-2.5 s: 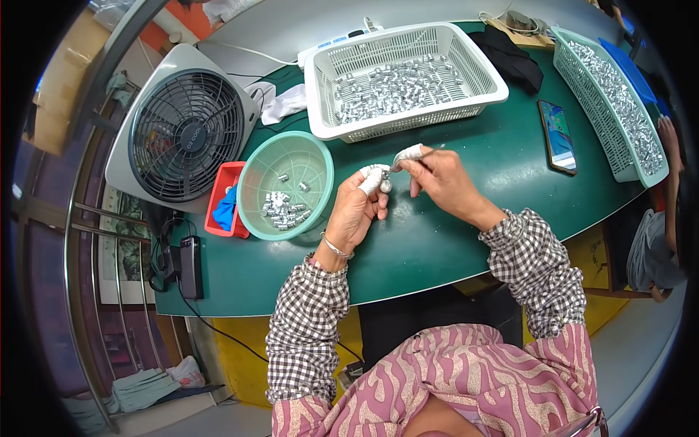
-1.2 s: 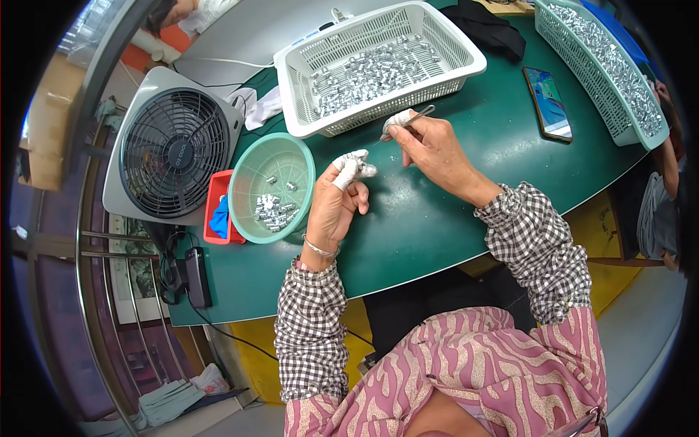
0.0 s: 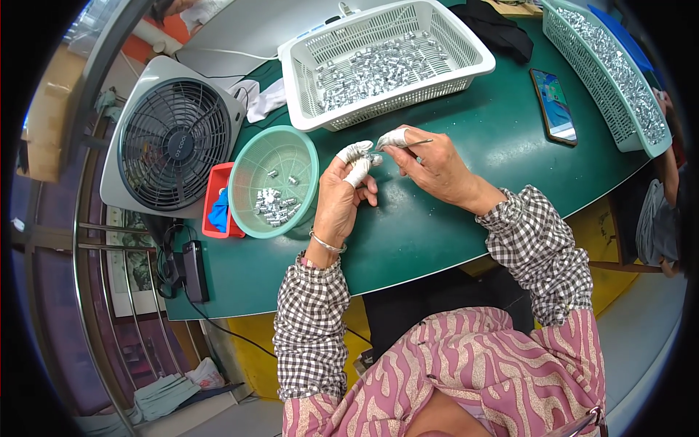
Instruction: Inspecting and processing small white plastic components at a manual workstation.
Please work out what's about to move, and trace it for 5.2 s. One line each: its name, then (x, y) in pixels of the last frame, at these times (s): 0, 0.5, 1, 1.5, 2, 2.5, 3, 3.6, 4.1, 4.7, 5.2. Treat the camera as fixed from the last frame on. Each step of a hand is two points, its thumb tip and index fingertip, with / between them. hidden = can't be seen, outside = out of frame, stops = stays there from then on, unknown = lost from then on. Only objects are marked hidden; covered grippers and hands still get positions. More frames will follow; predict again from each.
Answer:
thin metal pick tool: (402, 145) (403, 162) (399, 171) (398, 173) (412, 146) (409, 150) (422, 135) (408, 137) (413, 123) (408, 136) (412, 143)
small silvery cylindrical component: (293, 179) (293, 179) (293, 179) (293, 179) (293, 179) (293, 179) (293, 179) hidden hidden (373, 162) (376, 154)
left hand: (367, 163)/(368, 148) (346, 155)/(361, 147) (349, 157)/(367, 150) (353, 155)/(369, 152) (360, 152)/(369, 147) (383, 172)/(373, 166) (352, 80)/(339, 76) (272, 147)/(265, 142) (294, 170)/(281, 168) (364, 153)/(371, 145) (375, 155)/(378, 142)
right hand: (390, 153)/(386, 146) (389, 163)/(384, 154) (388, 174)/(383, 167) (385, 175)/(381, 167) (401, 144)/(394, 141) (399, 147)/(392, 143) (402, 124)/(397, 123) (391, 134)/(388, 130) (397, 117)/(396, 116) (394, 134)/(387, 124) (402, 140)/(391, 130)

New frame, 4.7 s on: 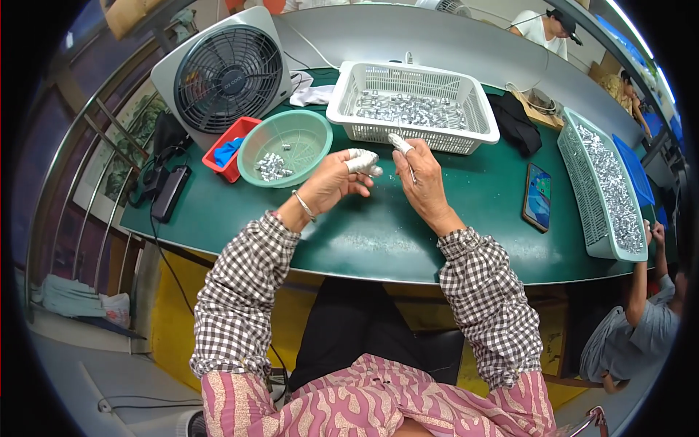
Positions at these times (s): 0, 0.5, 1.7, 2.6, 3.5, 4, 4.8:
thin metal pick tool: (407, 164) (408, 167) (401, 190) (398, 193) (392, 194) (387, 198) (381, 185)
left hand: (368, 161)/(375, 159) (375, 168)/(382, 162) (369, 170)/(375, 163) (361, 159)/(379, 173) stops
right hand: (398, 156)/(396, 148) (402, 162)/(397, 151) (393, 182)/(385, 175) (387, 182)/(389, 192) (376, 179)/(379, 191) (376, 195)/(384, 196) (376, 200)/(386, 199)

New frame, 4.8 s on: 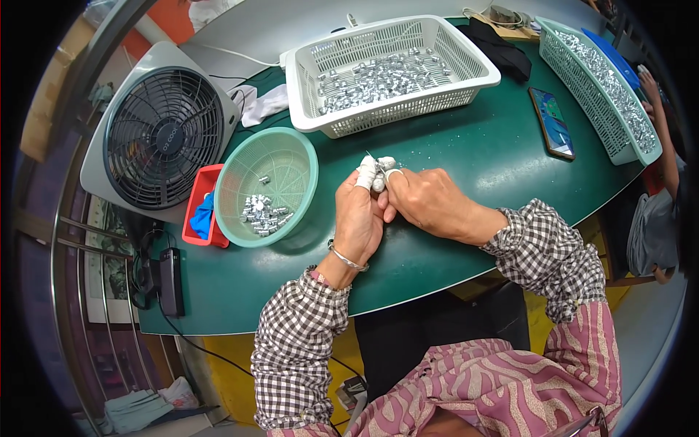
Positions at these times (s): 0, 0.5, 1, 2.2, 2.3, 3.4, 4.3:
thin metal pick tool: (390, 178) (388, 179) (397, 186) (413, 170) (413, 170) (418, 134) (398, 130)
left hand: (368, 161)/(389, 168) (366, 161)/(388, 166) (367, 159)/(388, 164) (355, 162)/(372, 159) (356, 162)/(373, 159) (379, 166)/(386, 162) (370, 176)/(362, 171)
right hand: (393, 197)/(403, 192) (396, 198)/(404, 195) (394, 194)/(408, 194) (395, 177)/(384, 172) (394, 177)/(384, 172) (405, 141)/(397, 154) (402, 119)/(396, 132)

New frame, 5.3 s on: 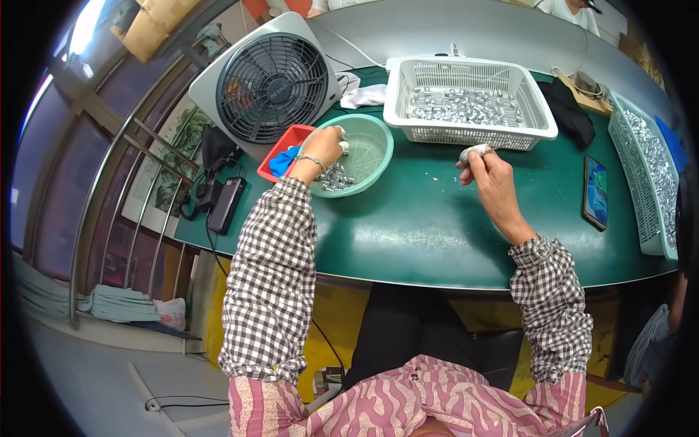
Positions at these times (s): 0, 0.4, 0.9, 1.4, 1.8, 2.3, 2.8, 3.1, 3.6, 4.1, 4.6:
thin metal pick tool: (472, 158) (479, 155) (486, 155) (470, 176) (466, 182) (460, 193) (463, 193) (463, 192) (461, 195) (453, 187) (449, 169)
small silvery cylindrical component: hidden hidden (432, 157) (434, 161) (431, 159) (433, 169) (433, 172) (429, 166) (430, 173) (440, 199) (437, 197)
left hand: (345, 148)/(342, 141) (343, 154)/(338, 145) (427, 152)/(438, 154) (427, 164)/(435, 160) (425, 165)/(435, 158) (430, 171)/(431, 159) (433, 176)/(430, 164) (434, 175)/(429, 164) (431, 181)/(426, 174) (438, 210)/(430, 200) (436, 210)/(428, 202)
right hand: (471, 154)/(463, 166) (465, 157)/(460, 165) (471, 153)/(465, 155) (458, 171)/(455, 161) (455, 181)/(451, 169) (448, 189)/(444, 177) (452, 188)/(447, 180) (452, 186)/(449, 182) (449, 187)/(456, 194) (445, 190)/(449, 193) (439, 191)/(435, 188)

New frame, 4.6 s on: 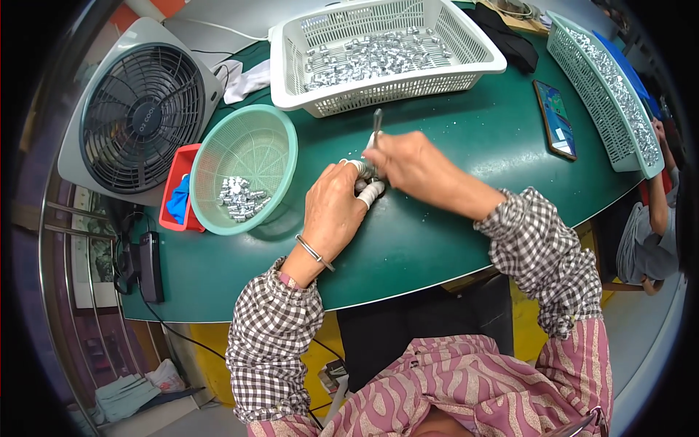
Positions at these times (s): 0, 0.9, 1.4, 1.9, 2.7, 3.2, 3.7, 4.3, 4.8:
thin metal pick tool: (377, 140) (406, 175) (391, 194) (411, 145) (407, 175) (404, 175) (402, 175) (397, 185) (395, 189)
small silvery cylindrical component: (372, 179) (359, 156) (351, 156) (351, 147) (344, 146) (347, 147) (350, 149) (355, 153) (366, 158)
left hand: (375, 193)/(363, 186) (355, 159)/(352, 150) (340, 149)/(367, 157) (337, 141)/(366, 135) (334, 146)/(354, 135) unknown
right hand: (372, 172)/(366, 169) (383, 168)/(396, 171) (380, 180)/(396, 184) (391, 134)/(386, 167) (387, 166)/(391, 178) (382, 171)/(395, 177) (382, 172)/(393, 176) (379, 178)/(396, 182) (375, 178)/(387, 179)

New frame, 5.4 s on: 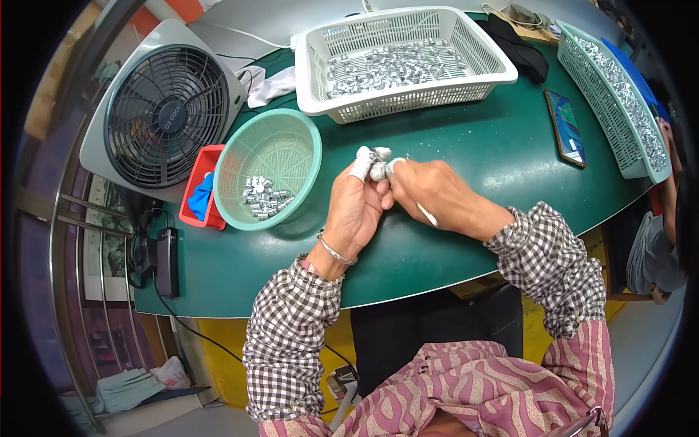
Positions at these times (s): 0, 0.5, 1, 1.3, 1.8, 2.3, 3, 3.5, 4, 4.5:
thin metal pick tool: (406, 191) (399, 185) (399, 183) (402, 182) (407, 180) (418, 176) (424, 165) (427, 134) (437, 135) (420, 159)
small silvery cylindrical component: (375, 157) (385, 162) (386, 160) (388, 159) (388, 157) (383, 156) (384, 153) (392, 152) (376, 156) (387, 156)
left hand: (363, 149)/(387, 153) (372, 154)/(392, 160) (375, 153)/(396, 158) (376, 152)/(397, 155) (378, 153)/(397, 155) (366, 150)/(386, 157) (368, 150)/(388, 155) (376, 153)/(392, 155) (361, 154)/(377, 149) (369, 156)/(384, 154)
right hand: (395, 182)/(407, 180) (397, 188)/(409, 184) (402, 183)/(411, 185) (395, 178)/(411, 181) (396, 180)/(411, 181) (397, 165)/(401, 160) (405, 163)/(407, 152) (416, 134)/(407, 146) (421, 136)/(412, 137) (404, 163)/(399, 151)

